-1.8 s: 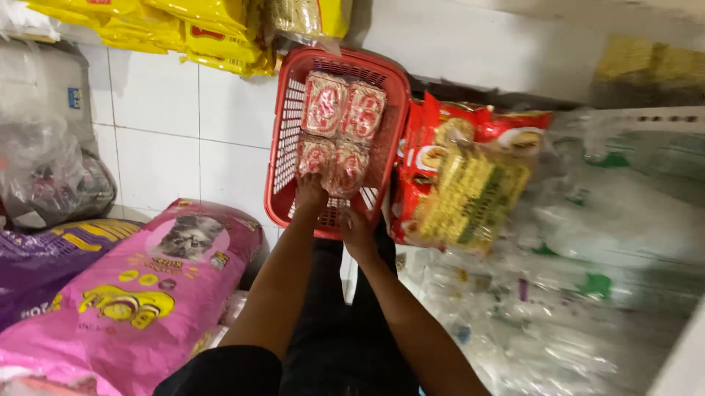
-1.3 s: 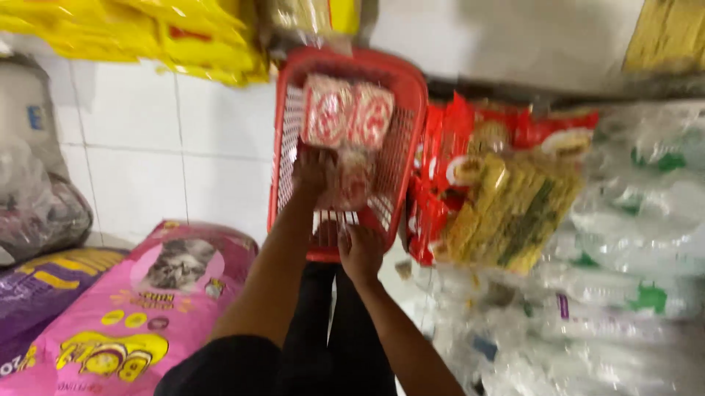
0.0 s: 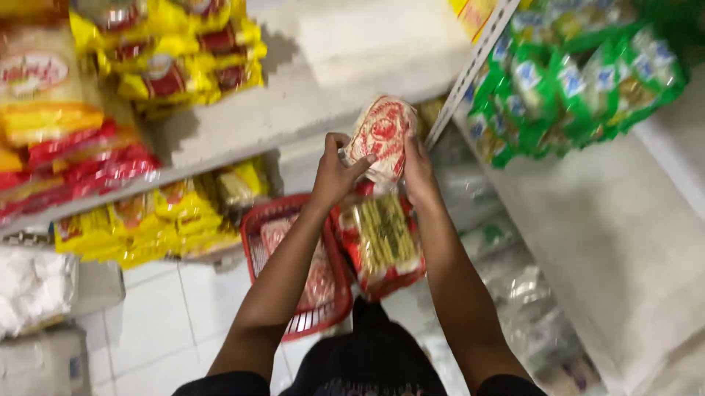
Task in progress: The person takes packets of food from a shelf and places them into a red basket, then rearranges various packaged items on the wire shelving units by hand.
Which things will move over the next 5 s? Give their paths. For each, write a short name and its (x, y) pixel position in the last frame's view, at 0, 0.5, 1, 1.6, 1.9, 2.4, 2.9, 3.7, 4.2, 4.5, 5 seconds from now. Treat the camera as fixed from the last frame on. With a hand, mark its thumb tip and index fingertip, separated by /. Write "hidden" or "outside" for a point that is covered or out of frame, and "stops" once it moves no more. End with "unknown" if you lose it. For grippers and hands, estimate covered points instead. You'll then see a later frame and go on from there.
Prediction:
clear noodle pack with red print: (381, 136) outside outside hidden hidden hidden hidden outside stops
clear noodle pack with red print: (317, 284) (317, 284) (317, 284) (317, 284) (339, 277) (333, 275) (333, 266) (431, 39) (449, 29) (469, 12) (469, 12)
left hand: (369, 155)/(343, 134) (427, 8)/outside (453, 2)/outside (310, 268)/(310, 267) (318, 285)/(317, 285) (328, 284)/(326, 281) (321, 272)/(318, 266) (416, 59)/(401, 61) (444, 57)/(424, 46) (389, 164)/(390, 157) (313, 259)/(318, 255)
right hand: (409, 134)/(398, 129) (428, 1)/outside (455, 37)/(454, 29) (330, 246)/(326, 247) (326, 273)/(326, 271) (323, 257)/(329, 252) (322, 278)/(330, 269) (431, 61)/(437, 41) (449, 100)/(449, 85) (423, 141)/(416, 137) (315, 239)/(316, 238)

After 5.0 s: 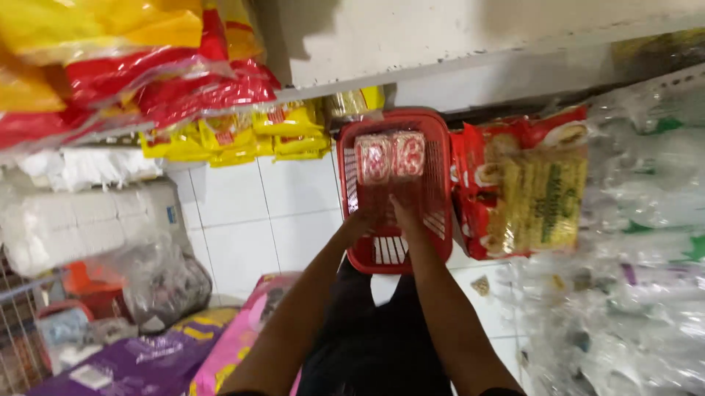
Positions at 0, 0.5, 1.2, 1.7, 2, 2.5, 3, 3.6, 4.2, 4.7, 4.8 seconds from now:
clear noodle pack with red print: (374, 160) (371, 164) (421, 213) (687, 65) outside outside hidden hidden hidden outside outside
clear noodle pack with red print: (409, 155) (409, 155) (409, 155) (409, 155) (409, 155) (409, 155) (409, 155) (409, 155) (385, 181) (498, 206) (571, 170)
left hand: (380, 215)/(385, 210) (357, 230)/(363, 223) (406, 237)/(406, 208) (639, 117)/(644, 57) outside outside (425, 230)/(434, 222) (382, 197)/(383, 192) (366, 200)/(367, 197) (451, 230)/(449, 184) (510, 209)/(519, 160)
right hand: (390, 196)/(390, 192) (371, 176)/(371, 187) (423, 256)/(414, 259) (662, 117)/(635, 131) outside outside (471, 234)/(460, 235) (403, 231)/(396, 231) (392, 242)/(389, 236) (491, 252)/(514, 222) (553, 224)/(579, 194)

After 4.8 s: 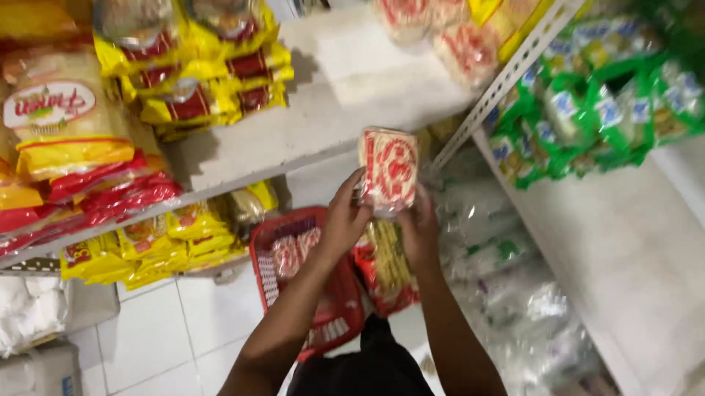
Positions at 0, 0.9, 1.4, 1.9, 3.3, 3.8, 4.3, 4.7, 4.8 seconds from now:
clear noodle pack with red print: (389, 168) (429, 39) stops
clear noodle pack with red print: (286, 256) (286, 256) (286, 256) (286, 256) (356, 176) (348, 27) outside hidden hidden
left hand: (368, 204)/(358, 173) (421, 96)/(411, 71) (333, 279)/(334, 270) (317, 268)/(315, 266) (359, 217)/(343, 195) (350, 73)/(339, 58) (359, 30)/(344, 18) (349, 165)/(342, 157) (340, 214)/(338, 207)
right hand: (400, 205)/(411, 184) (444, 113)/(451, 95) (356, 257)/(350, 257) (336, 285)/(333, 289) (382, 214)/(386, 183) (372, 60)/(369, 31) (384, 56)/(377, 42) (372, 198)/(361, 194) (358, 226)/(350, 222)

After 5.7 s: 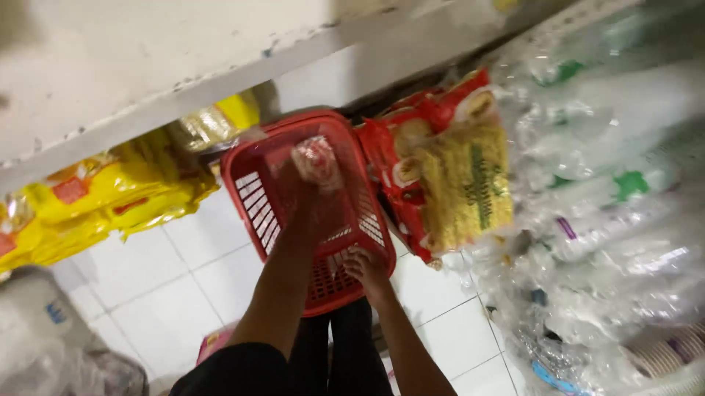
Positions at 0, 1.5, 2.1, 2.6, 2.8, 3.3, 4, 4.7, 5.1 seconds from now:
clear noodle pack with red print: (316, 163) outside outside hidden hidden hidden hidden outside outside
clear pack of yellow noodles with green lettering: (465, 185) (465, 185) (465, 185) (465, 185) (465, 185) (465, 185) (460, 197) (494, 207) (494, 207)
left hand: (334, 196)/(333, 195) outside (540, 43)/(521, 5) (424, 274)/(420, 261) (414, 275)/(413, 264) (435, 263)/(417, 233) (451, 230)/(421, 213) outside outside
right hand: (360, 255)/(351, 253) outside (593, 153)/(576, 134) (474, 254)/(470, 238) (460, 275)/(457, 257) (488, 246)/(488, 224) (496, 194)/(506, 163) outside outside

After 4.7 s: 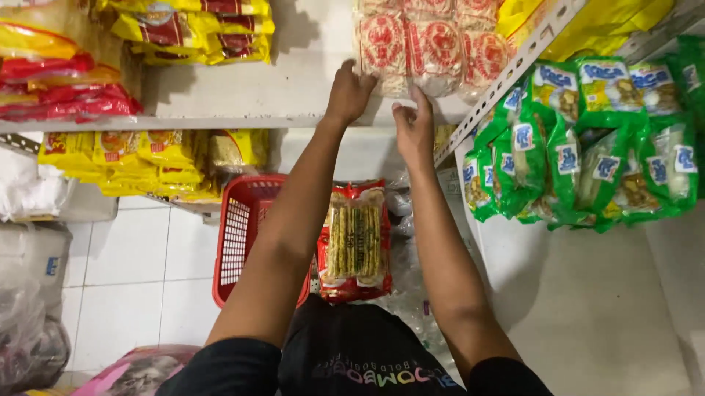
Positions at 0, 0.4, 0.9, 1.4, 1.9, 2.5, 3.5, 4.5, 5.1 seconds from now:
clear noodle pack with red print: (428, 7) (428, 7) (428, 7) (428, 7) (428, 7) (428, 7) (428, 7) outside outside
clear noodle pack with red print: (434, 54) (434, 54) (434, 54) (451, 44) outside outside stops
clear noodle pack with red print: (378, 6) (378, 6) (378, 6) (378, 6) (378, 6) outside (564, 1) stops
clear noodle pack with red print: (381, 49) (390, 54) (513, 36) (508, 40) stops
left hand: (374, 73)/(351, 59) (376, 83)/(376, 65) (486, 53)/(494, 36) (436, 56)/(424, 69) outside outside (480, 16)/outside outside outside
right hand: (399, 106)/(413, 84) (394, 102)/(408, 76) (472, 48)/(511, 40) (443, 69)/(476, 61) outside (450, 2)/outside (538, 19)/outside outside (488, 26)/(497, 11)

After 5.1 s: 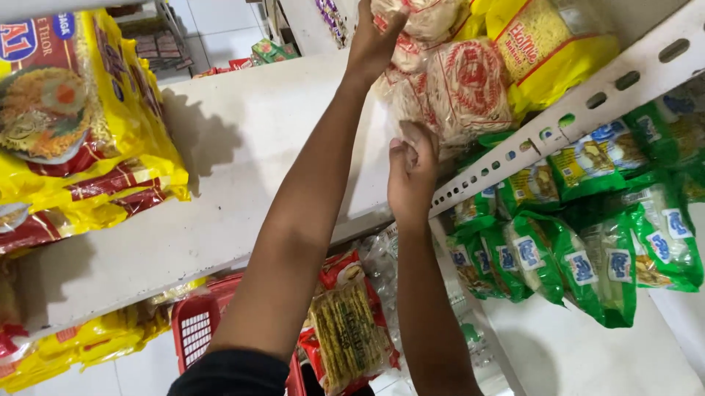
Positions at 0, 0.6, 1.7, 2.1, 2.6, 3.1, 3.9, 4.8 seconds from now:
clear noodle pack with red print: (421, 15) (427, 34) hidden hidden (305, 113) (305, 113) hidden hidden
clear pack of yellow noodles with green lettering: (348, 333) (348, 333) (320, 355) (313, 389) outside outside hidden hidden
red noodle packet: hidden hidden (288, 330) (288, 330) (288, 330) (288, 330) (287, 326) (278, 366)
left hand: (403, 18)/outside (416, 31)/outside (308, 382)/(290, 351) outside/(278, 379) outside outside (287, 357)/(267, 344) (282, 389)/(259, 366)
right hand: (395, 145)/(399, 127) (395, 161)/(400, 144) (330, 363)/(347, 332) outside/(345, 373) (21, 391)/(36, 285) outside (334, 357)/(343, 333) (304, 369)/(302, 342)

